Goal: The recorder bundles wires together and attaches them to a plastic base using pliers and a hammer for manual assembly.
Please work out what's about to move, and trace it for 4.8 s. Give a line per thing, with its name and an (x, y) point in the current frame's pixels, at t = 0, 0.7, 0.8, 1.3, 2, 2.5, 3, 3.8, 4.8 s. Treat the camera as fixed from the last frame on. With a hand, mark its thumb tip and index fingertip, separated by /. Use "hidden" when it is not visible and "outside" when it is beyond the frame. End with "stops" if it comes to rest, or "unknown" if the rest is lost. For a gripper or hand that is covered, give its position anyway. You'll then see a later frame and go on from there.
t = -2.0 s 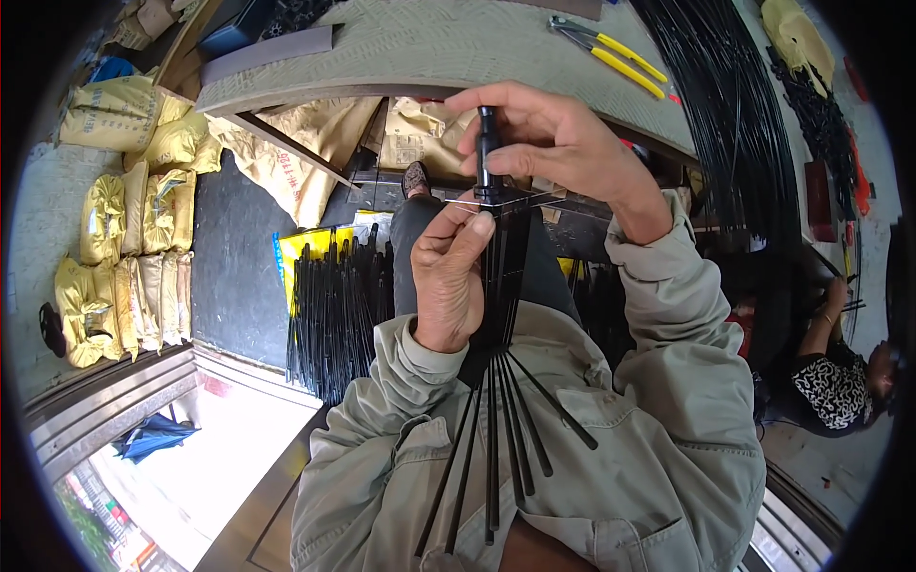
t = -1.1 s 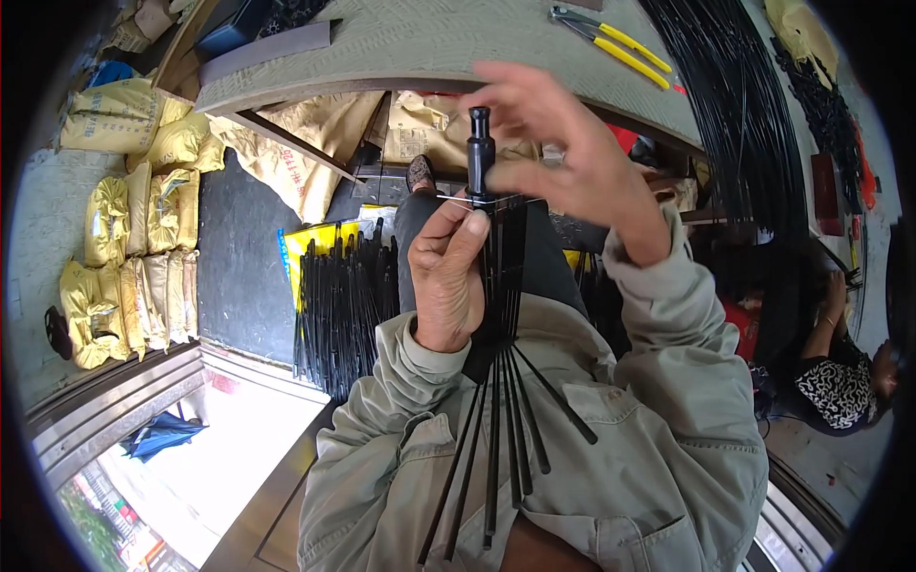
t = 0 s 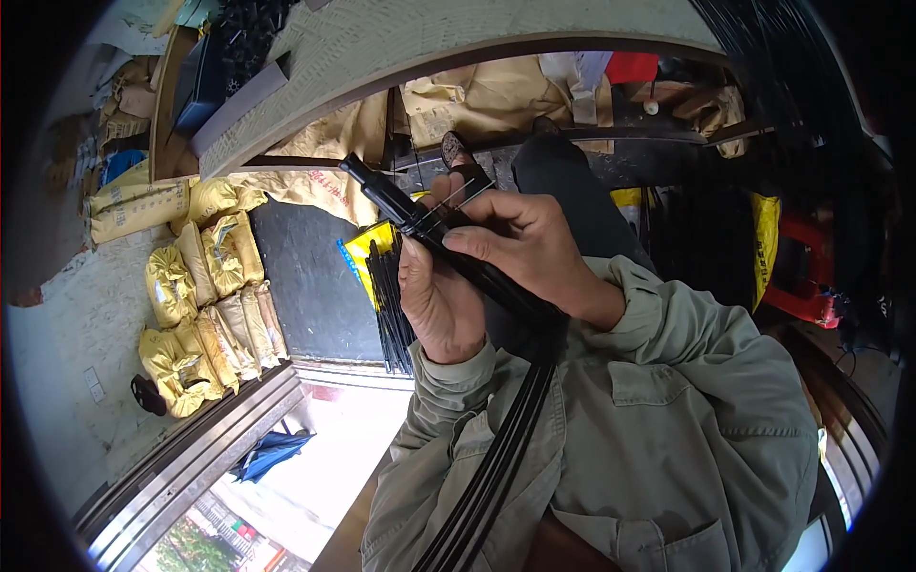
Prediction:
black umbrella rib bundle with plastic hub: (447, 249) (468, 253) (474, 232) (405, 248) (386, 269) (386, 261) (389, 273) (390, 271) (390, 284)
left hand: (407, 239)/(428, 190) (388, 279)/(431, 229) (393, 288)/(431, 214) (393, 258)/(364, 232) (365, 279)/(354, 254) (379, 267)/(372, 244) (372, 280)/(367, 261) (375, 286)/(366, 256) (367, 303)/(373, 261)
right hand: (452, 242)/(452, 233) (466, 240)/(463, 248) (470, 238)/(464, 235) (430, 251)/(428, 235) (409, 268)/(413, 251) (409, 262)/(405, 246) (414, 263)/(416, 249) (413, 273)/(420, 253) (418, 284)/(419, 267)

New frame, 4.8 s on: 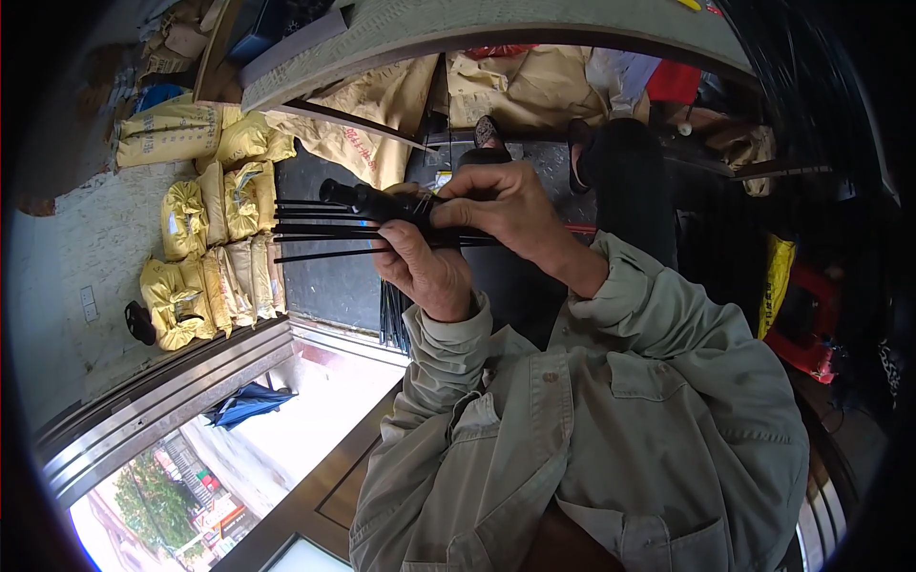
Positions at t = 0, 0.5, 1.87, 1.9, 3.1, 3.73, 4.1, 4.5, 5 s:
black umbrella rib bundle with plastic hub: (409, 217) (407, 234) (448, 259) (454, 260) (450, 289) (435, 176) (435, 203) (477, 240) (474, 224)
yellow-handled end-cutting pliers: (688, 4) (688, 4) (688, 4) (688, 4) (688, 4) outside (562, 125) (579, 198) (595, 194)
left hand: (384, 228)/(398, 193) (375, 255)/(417, 208) (510, 253)/(482, 228) (508, 253)/(481, 228) (503, 264)/(479, 262) (485, 186)/(465, 174) (479, 206)/(462, 195) (516, 247)/(500, 223) (506, 227)/(494, 209)
right hand: (435, 224)/(439, 209) (434, 253)/(450, 229) (508, 259)/(490, 217) (518, 254)/(497, 214) (503, 285)/(510, 276) outside (600, 124)/(588, 106) (632, 167)/(604, 144) (624, 175)/(609, 164)

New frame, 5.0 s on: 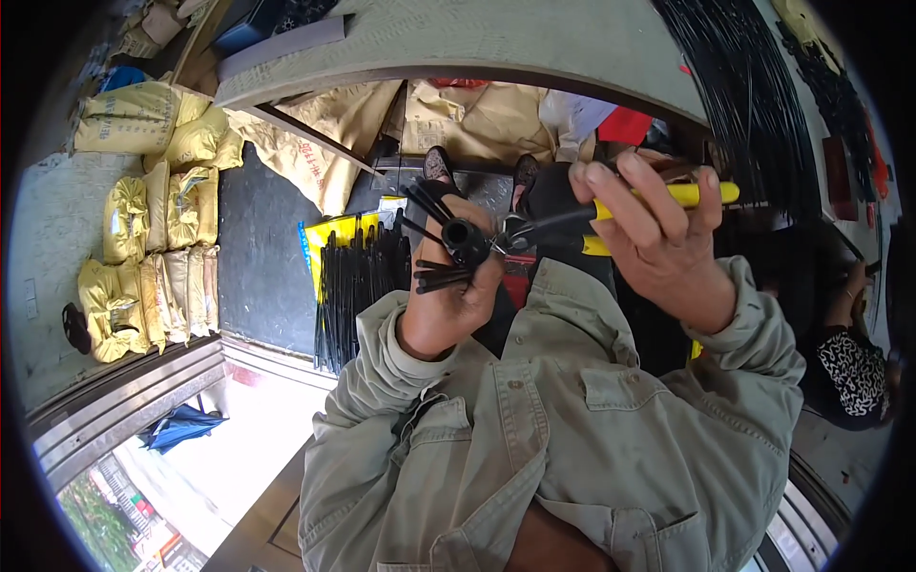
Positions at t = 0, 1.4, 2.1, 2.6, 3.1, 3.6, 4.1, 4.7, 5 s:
black umbrella rib bundle with plastic hub: (464, 246) (465, 281) (458, 297) (457, 273) (487, 271) (506, 271) (472, 245) (476, 245) (492, 219)
yellow-handled end-cutting pliers: (587, 226) (565, 278) (576, 297) (572, 245) (574, 261) (588, 289) (545, 301) (582, 268) (576, 286)
left hand: (492, 251)/(486, 233) (511, 343)/(512, 259) (501, 347)/(520, 270) (520, 312)/(504, 219) (530, 311)/(526, 237) (522, 335)/(531, 246) (483, 310)/(510, 237) (504, 303)/(517, 215) (473, 266)/(528, 206)
right hand: (602, 211)/(592, 200) (605, 318)/(588, 244) (622, 347)/(584, 313) (638, 261)/(607, 221) (653, 260)/(617, 230) (644, 309)/(616, 285) (620, 337)/(611, 378) (620, 314)/(602, 266) (619, 358)/(575, 352)

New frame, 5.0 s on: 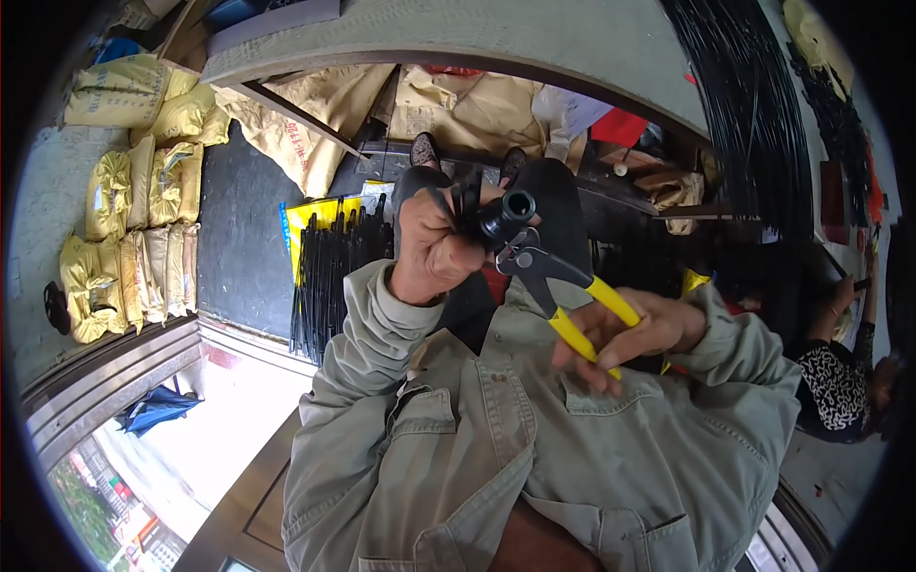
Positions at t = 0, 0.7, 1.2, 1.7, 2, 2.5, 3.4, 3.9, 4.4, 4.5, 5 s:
black umbrella rib bundle with plastic hub: (484, 222) (447, 196) (379, 232) (370, 242) (369, 236) (389, 288) (377, 228) (404, 186) (360, 168) (352, 180) (349, 206)
yellow-handled end-cutting pliers: (567, 297) (517, 290) (515, 200) (495, 198) (492, 202) (525, 292) (503, 224) (521, 250) (470, 230) (471, 216) (485, 221)
left hand: (461, 273)/(522, 208) (392, 223)/(494, 185) (436, 233)/(379, 138) (425, 232)/(346, 146) (419, 232)/(347, 144) (457, 330)/(458, 228) (423, 256)/(427, 193) (353, 211)/(446, 176) (314, 195)/(413, 172) (307, 202)/(401, 170) (314, 230)/(394, 189)
right hand: (603, 369)/(558, 359) (536, 357)/(495, 359) (551, 193)/(545, 165) (521, 175)/(508, 144) (515, 188)/(506, 153) (577, 326)/(535, 265) (566, 245)/(539, 208) (573, 299)/(576, 323) (490, 276)/(491, 286) (499, 254)/(499, 253) (522, 254)/(528, 234)

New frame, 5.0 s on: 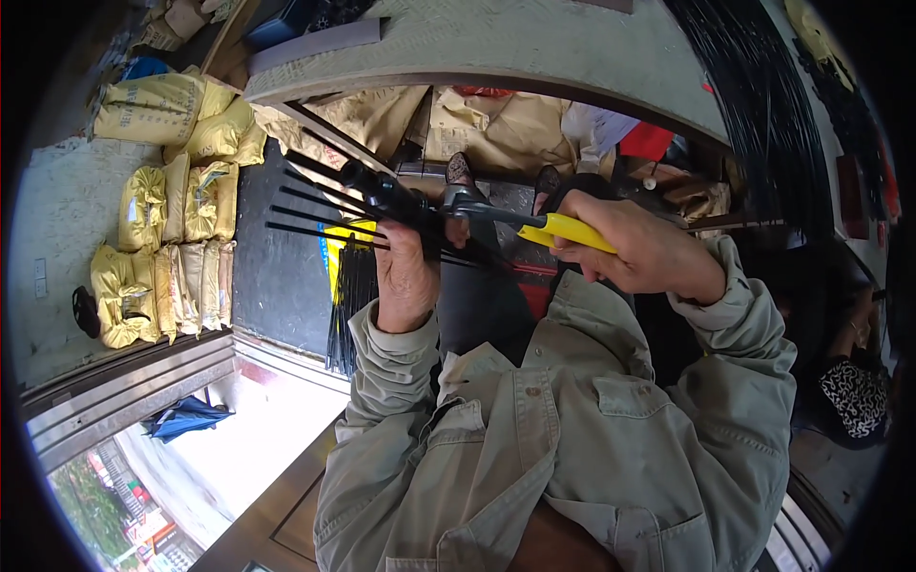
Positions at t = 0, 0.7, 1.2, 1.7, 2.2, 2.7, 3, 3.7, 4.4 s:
black umbrella rib bundle with plastic hub: (406, 209) (416, 191) (396, 182) (392, 197) (475, 237) (486, 272) (466, 270) (451, 264) (424, 243)
yellow-handled end-cutting pliers: (530, 226) outside outside outside (601, 156) (618, 214) (584, 254) (569, 197) (547, 225)
left hand: (376, 228)/(445, 196) (383, 194)/(439, 173) (379, 188)/(437, 171) (378, 201)/(434, 178) (466, 254)/(497, 207) (491, 299)/(516, 251) (468, 295)/(497, 249) (457, 281)/(475, 240) (418, 266)/(460, 218)
right hand: (564, 256)/(569, 237) outside outside outside (507, 235)/(512, 220) (516, 273)/(525, 241) (504, 266)/(505, 246) (485, 260)/(483, 235) (594, 216)/(573, 197)

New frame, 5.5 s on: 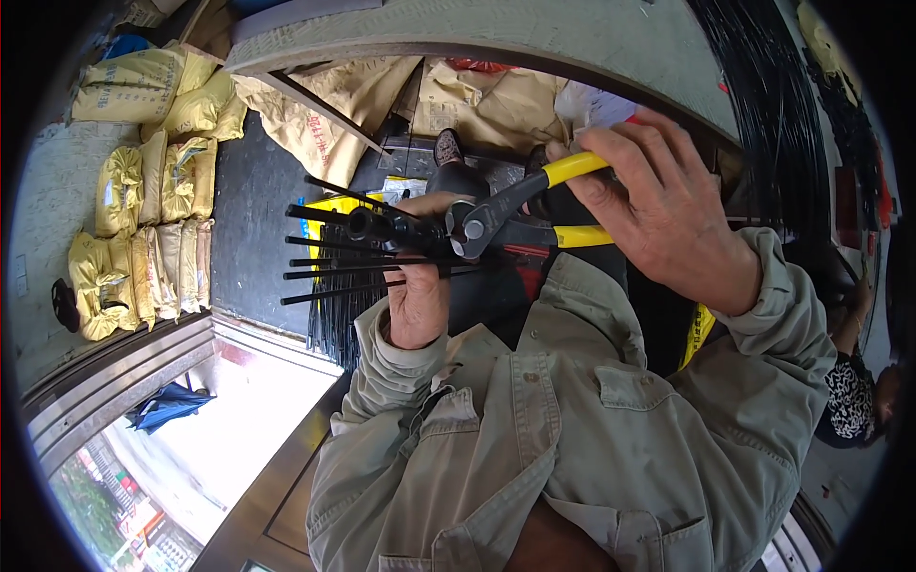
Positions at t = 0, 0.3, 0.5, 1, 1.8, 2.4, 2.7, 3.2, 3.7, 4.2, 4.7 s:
black umbrella rib bundle with plastic hub: (412, 236) (409, 236) (431, 236) (451, 212) (438, 223) (425, 199) (399, 186) (410, 193) (422, 201) (471, 288) (475, 293)
yellow-handled end-cutting pliers: (541, 209) (532, 227) (541, 236) (566, 250) (540, 226) outside outside outside (540, 56) (548, 182) (577, 179)
left hand: (406, 242)/(441, 201) (419, 238)/(434, 205) (410, 249)/(446, 202) (427, 239)/(481, 194) (409, 248)/(446, 197) (409, 204)/(453, 184) (382, 193)/(428, 172) unknown
right hand: (605, 197)/(587, 169) (580, 225)/(563, 198) (579, 246)/(563, 221) (591, 280)/(568, 240) (571, 225)/(554, 211) outside outside outside (506, 143)/(508, 134) (509, 296)/(511, 257) (513, 308)/(512, 271)

